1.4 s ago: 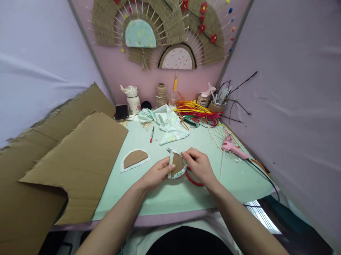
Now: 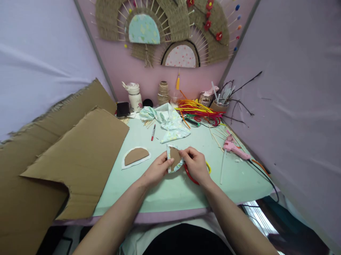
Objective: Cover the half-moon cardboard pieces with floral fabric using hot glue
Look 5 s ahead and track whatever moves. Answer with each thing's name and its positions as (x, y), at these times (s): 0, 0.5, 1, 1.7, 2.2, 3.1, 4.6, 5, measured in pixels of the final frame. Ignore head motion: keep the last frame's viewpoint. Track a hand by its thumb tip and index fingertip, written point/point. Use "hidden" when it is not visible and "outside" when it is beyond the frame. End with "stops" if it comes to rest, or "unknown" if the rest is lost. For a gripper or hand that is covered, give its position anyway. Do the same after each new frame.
half-moon covered in floral fabric: (175, 159) (174, 156) (175, 153) (180, 161) (177, 156) (166, 135) stops
cardboard half-moon with pale fabric border: (136, 157) (136, 157) (136, 157) (136, 157) (136, 157) (135, 156) (159, 170) (155, 157)
left hand: (176, 158)/(178, 156) (173, 155)/(176, 153) (173, 156)/(170, 145) (174, 158)/(177, 159) (176, 160)/(174, 159) (134, 156)/(129, 148) (161, 166)/(166, 163) (156, 153)/(158, 150)
right hand: (181, 151)/(182, 158) (181, 154)/(180, 159) (185, 156)/(183, 157) (195, 159)/(187, 155) (183, 155)/(184, 157) (169, 135)/(171, 130) (169, 160)/(166, 156) (219, 144)/(218, 140)

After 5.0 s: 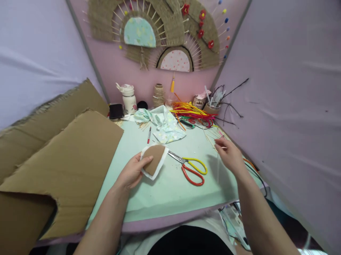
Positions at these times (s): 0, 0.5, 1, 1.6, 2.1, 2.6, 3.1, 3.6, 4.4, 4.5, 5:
pink hot glue gun: (223, 145) hidden hidden (188, 159) (186, 160) stops

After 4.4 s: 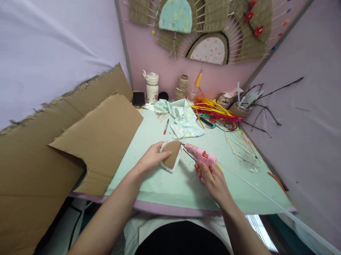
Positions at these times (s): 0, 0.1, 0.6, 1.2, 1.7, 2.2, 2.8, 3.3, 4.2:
cardboard half-moon with pale fabric border: (171, 154) (171, 154) (171, 154) (169, 151) (168, 149) (166, 148) (167, 146) (177, 152) (211, 170)
pink hot glue gun: (203, 157) (203, 157) (201, 158) (198, 162) (196, 164) (195, 166) (199, 170) (220, 164) (248, 157)
left hand: (172, 152)/(172, 149) (171, 153)/(172, 149) (171, 152)/(172, 147) (169, 149)/(170, 144) (168, 147)/(168, 144) (168, 145)/(167, 143) (170, 145)/(167, 141) (180, 148)/(177, 144) (213, 166)/(210, 154)
right hand: (200, 161)/(199, 175) (200, 162)/(198, 174) (199, 163)/(197, 175) (196, 167)/(196, 179) (194, 169)/(193, 180) (194, 171)/(193, 183) (197, 174)/(198, 189) unknown

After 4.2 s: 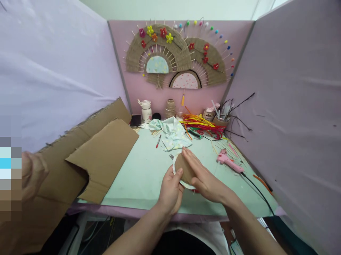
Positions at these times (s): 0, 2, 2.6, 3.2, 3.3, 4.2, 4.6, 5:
cardboard half-moon with pale fabric border: (184, 171) (153, 172) (155, 175) stops
smartphone: hidden (99, 130) (153, 152) (153, 155) stops
left hand: (184, 166)/(184, 158) (129, 160)/(131, 156) (142, 155)/(148, 152) (148, 156)/(149, 154) (143, 155)/(149, 154) (142, 156)/(146, 153) stops
right hand: (189, 182)/(181, 151) (108, 123)/(111, 127) (158, 146)/(158, 147) (157, 148)/(158, 150) (157, 148)/(158, 150) (160, 147)/(157, 148) (159, 151)/(157, 150) (159, 152)/(157, 150)

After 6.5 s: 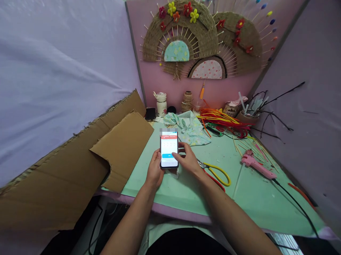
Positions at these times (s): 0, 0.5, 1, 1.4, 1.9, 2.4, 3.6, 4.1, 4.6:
smartphone: (169, 149) (164, 149) (165, 151) (165, 152) (165, 153) stops
left hand: (161, 151)/(164, 148) (157, 150)/(159, 148) (160, 141)/(161, 140) (155, 139)/(160, 140) (158, 141)/(159, 142) (156, 140)/(159, 142) (154, 140)/(157, 143) stops
right hand: (173, 153)/(176, 144) (172, 167)/(170, 161) (175, 171)/(173, 165) (174, 172)/(173, 167) (174, 174)/(172, 167) stops

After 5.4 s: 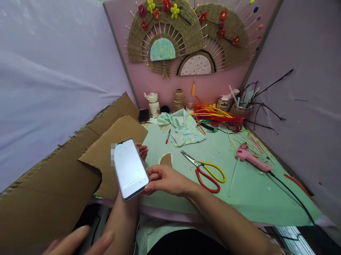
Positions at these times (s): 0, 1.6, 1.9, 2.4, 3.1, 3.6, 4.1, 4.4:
cardboard half-moon with pale fabric border: (166, 161) (169, 163) (169, 163) (176, 161) (183, 166) (164, 153) (155, 150) (158, 155)
red and yellow handled scissors: (199, 166) (199, 166) (199, 166) (199, 166) (199, 166) (199, 165) (207, 167) (208, 171)
left hand: (132, 145)/(138, 143) (168, 158)/(161, 151) (171, 162)/(163, 149) (176, 162)/(172, 159) (183, 170)/(181, 162) (159, 157)/(159, 154) (152, 153)/(154, 149) (155, 156)/(158, 153)

